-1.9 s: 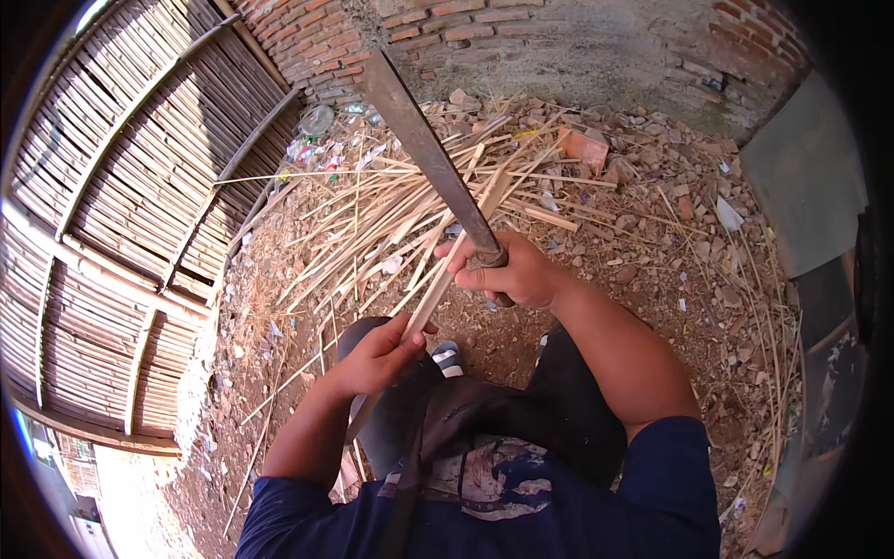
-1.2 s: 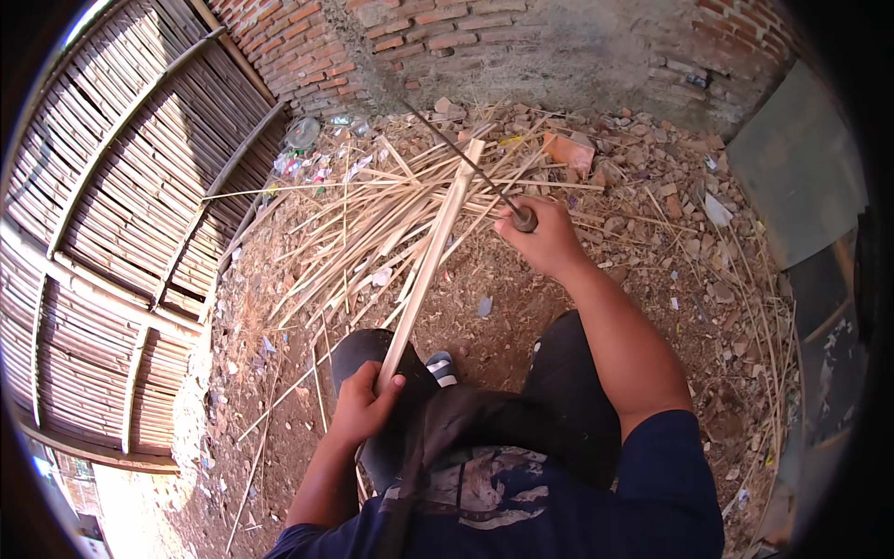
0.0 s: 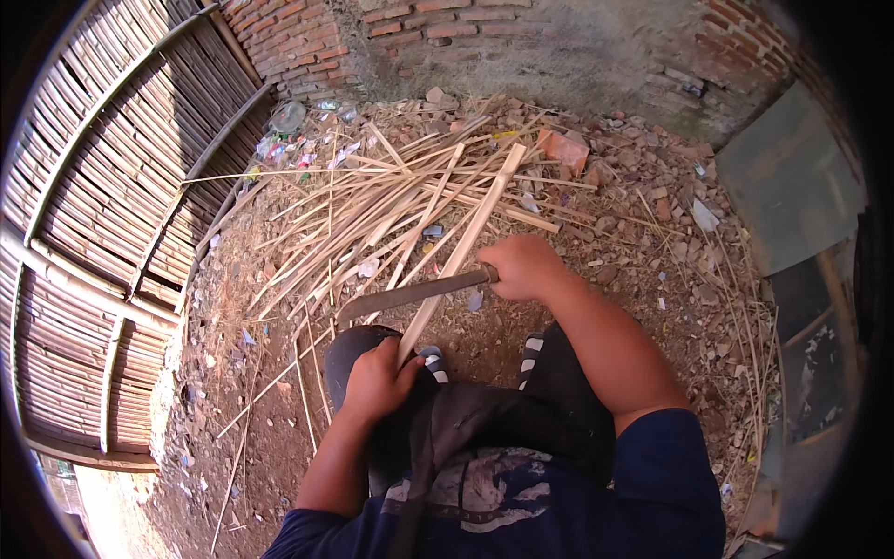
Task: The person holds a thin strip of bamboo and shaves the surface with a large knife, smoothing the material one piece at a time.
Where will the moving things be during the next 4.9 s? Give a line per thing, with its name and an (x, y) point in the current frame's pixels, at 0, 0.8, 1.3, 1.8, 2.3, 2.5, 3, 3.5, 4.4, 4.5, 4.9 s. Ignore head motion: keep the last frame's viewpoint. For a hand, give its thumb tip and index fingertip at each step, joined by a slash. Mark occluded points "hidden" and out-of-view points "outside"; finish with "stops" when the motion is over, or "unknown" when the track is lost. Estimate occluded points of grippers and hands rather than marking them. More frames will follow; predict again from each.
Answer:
large knife: (419, 291) (427, 249) (421, 283) (416, 300) (421, 262) (470, 175) (457, 203) (442, 217) (478, 179) (441, 231) (477, 184)
bamboo strip: (455, 260) (444, 247) (452, 250) (455, 256) (452, 253) (441, 248) (447, 261) (455, 265) (452, 257) (449, 254) (455, 260)
right hand: (496, 281)/(495, 269) (506, 266)/(506, 254) (499, 275)/(503, 260) (491, 279)/(492, 263) (498, 269)/(497, 259) (521, 232)/(524, 226) (521, 243)/(520, 234) (512, 254)/(511, 242) (527, 234)/(535, 223) (508, 265)/(512, 251) (521, 242)/(524, 219)

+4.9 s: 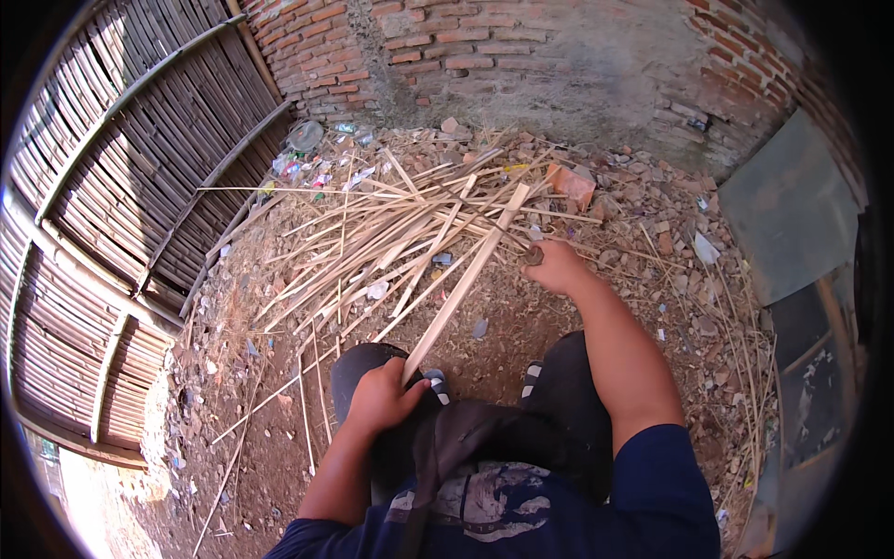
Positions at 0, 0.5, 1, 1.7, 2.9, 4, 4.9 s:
large knife: (485, 217) (451, 222) (441, 265) (510, 207) (444, 280) (460, 221) (499, 204)
right hand: (524, 272)/(528, 250) (514, 274)/(518, 264) (512, 286)/(515, 275) (529, 262)/(535, 252) (514, 293)/(514, 279) (515, 272)/(513, 259) (523, 260)/(528, 249)

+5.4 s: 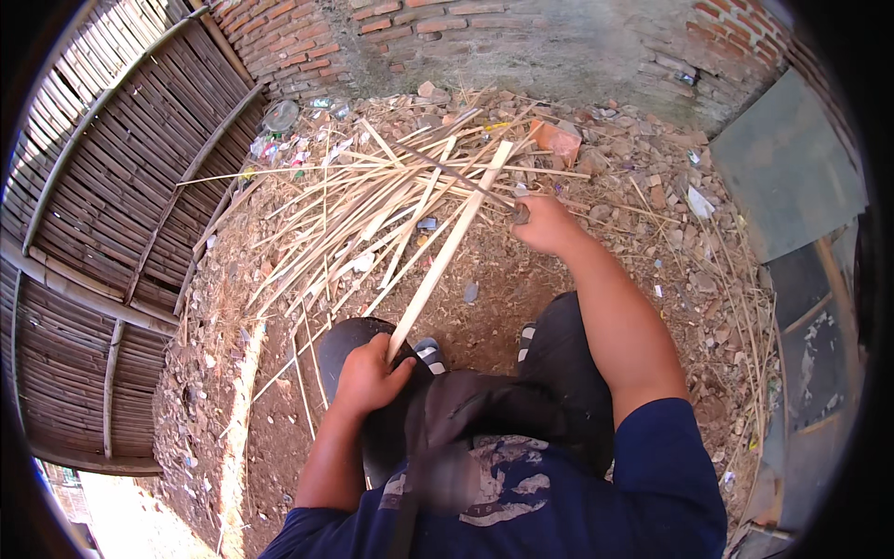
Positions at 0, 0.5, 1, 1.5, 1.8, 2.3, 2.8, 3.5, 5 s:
large knife: (461, 177) (433, 211) (418, 268) (424, 236) (410, 257) (404, 271) (416, 257) (437, 192) (415, 236)
bamboo strip: (447, 252) (437, 244) (447, 244) (444, 247) (412, 237) (413, 240) (425, 246) (420, 248) (410, 255)
left hand: (412, 362)/(390, 358) (411, 362)/(389, 360) (400, 350)/(388, 357) (395, 351)/(384, 353) (391, 357)/(371, 346) (395, 357)/(373, 352) (393, 360)/(371, 361) (395, 365)/(370, 362) (401, 367)/(369, 361)
right hand: (517, 231)/(514, 216) (513, 238)/(509, 225) (504, 261)/(493, 249) (512, 245)/(503, 234) (497, 259)/(485, 243) (490, 265)/(487, 256) (499, 260)/(489, 247) (506, 231)/(502, 221) (487, 255)/(484, 246)

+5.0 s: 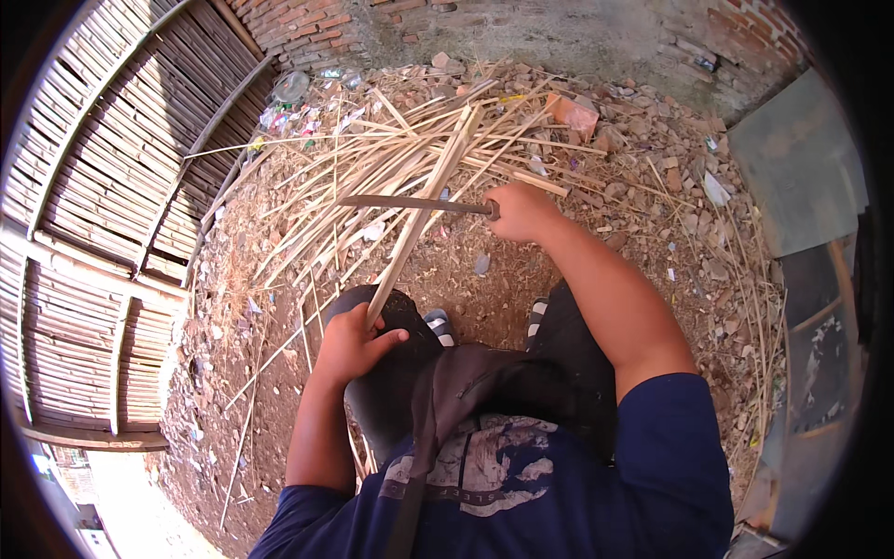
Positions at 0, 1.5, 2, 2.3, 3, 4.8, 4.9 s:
large knife: (422, 204) (394, 230) (396, 212) (394, 232) (407, 206) (420, 195) (415, 187)
bamboo strip: (416, 224) (412, 208) (408, 206) (413, 217) (413, 218) (413, 215) (407, 204)
right hand: (497, 225)/(494, 216) (477, 237)/(472, 229) (479, 231)/(476, 218) (474, 243)/(474, 232) (486, 224)/(484, 211) (499, 221)/(496, 207) (493, 216)/(488, 201)

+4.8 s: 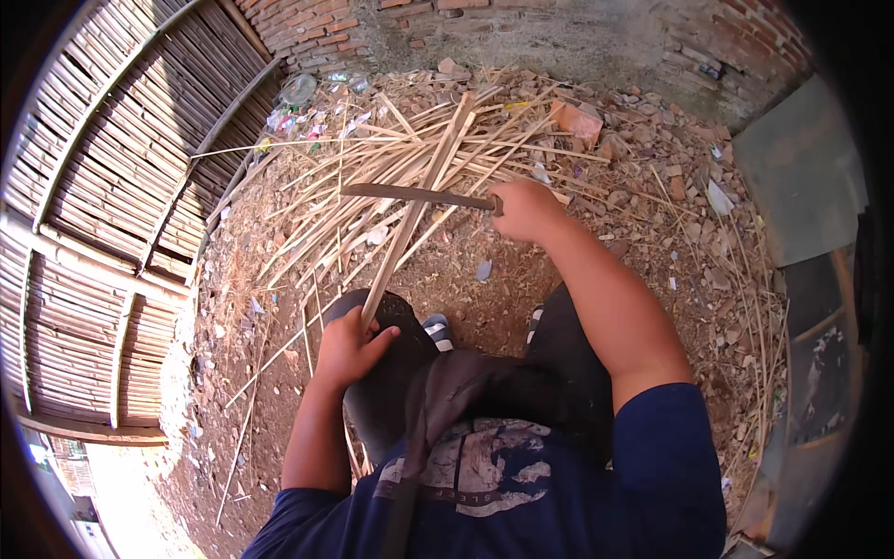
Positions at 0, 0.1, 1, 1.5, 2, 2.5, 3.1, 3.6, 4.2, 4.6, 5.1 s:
large knife: (422, 194) (417, 186) (422, 178) (509, 107) (463, 132) (446, 153) (413, 230) (400, 250) (459, 155) (466, 144) (436, 172)
bamboo strip: (413, 214) (408, 203) (419, 216) (438, 214) (426, 209) (437, 214) (432, 219) (450, 207) (452, 202) (450, 203) (447, 194)
left hand: (396, 331)/(370, 328) (395, 326)/(369, 325) (398, 328)/(372, 329) (382, 316)/(369, 328) (380, 311)/(365, 325) (381, 314)/(366, 327) (382, 317)/(372, 325) (385, 319)/(373, 327) (382, 313)/(369, 323) stops
right hand: (500, 221)/(497, 208) (493, 216)/(489, 201) (500, 213)/(498, 199) (537, 171)/(544, 159) (521, 194)/(520, 182) (512, 204)/(509, 191) (503, 233)/(499, 222) (489, 251)/(483, 240) (516, 211)/(514, 199) (515, 203)/(513, 195) (493, 223)/(491, 201)

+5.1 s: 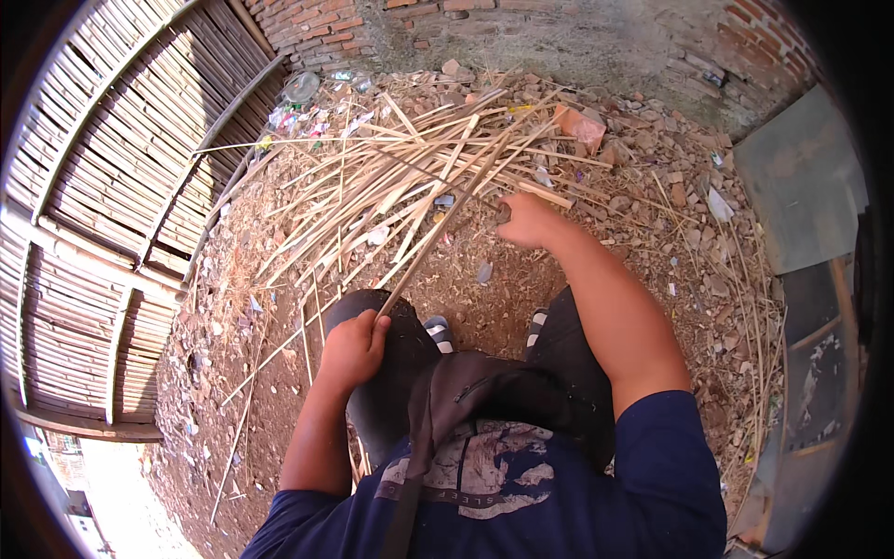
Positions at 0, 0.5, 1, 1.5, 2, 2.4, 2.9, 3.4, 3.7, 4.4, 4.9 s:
large knife: (444, 180) (417, 223) (397, 274) (401, 276) (425, 191) (405, 221) (440, 168) (412, 188) (453, 159) (459, 163) (438, 189)
bamboo strip: (455, 203) (450, 209) (451, 226) (443, 220) (430, 218) (426, 210) (434, 217) (420, 205) (440, 221) (425, 228) (410, 267)
left hand: (385, 319)/(373, 332) (385, 319)/(374, 331) (384, 321)/(373, 333) (383, 319)/(375, 333) (382, 316)/(374, 329) (379, 318)/(371, 331) (381, 321)/(371, 334) (377, 318)/(369, 332) (383, 317)/(371, 331) (373, 339)/(368, 357) (353, 374)/(348, 386)
right hand: (500, 233)/(497, 211) (493, 253)/(488, 238) (485, 272)/(473, 254) (482, 271)/(479, 262) (494, 231)/(493, 221) (485, 243)/(483, 231) (505, 214)/(499, 199) (483, 226)/(483, 215) (518, 205)/(521, 198) (523, 210)/(518, 196) (513, 217)/(508, 205)

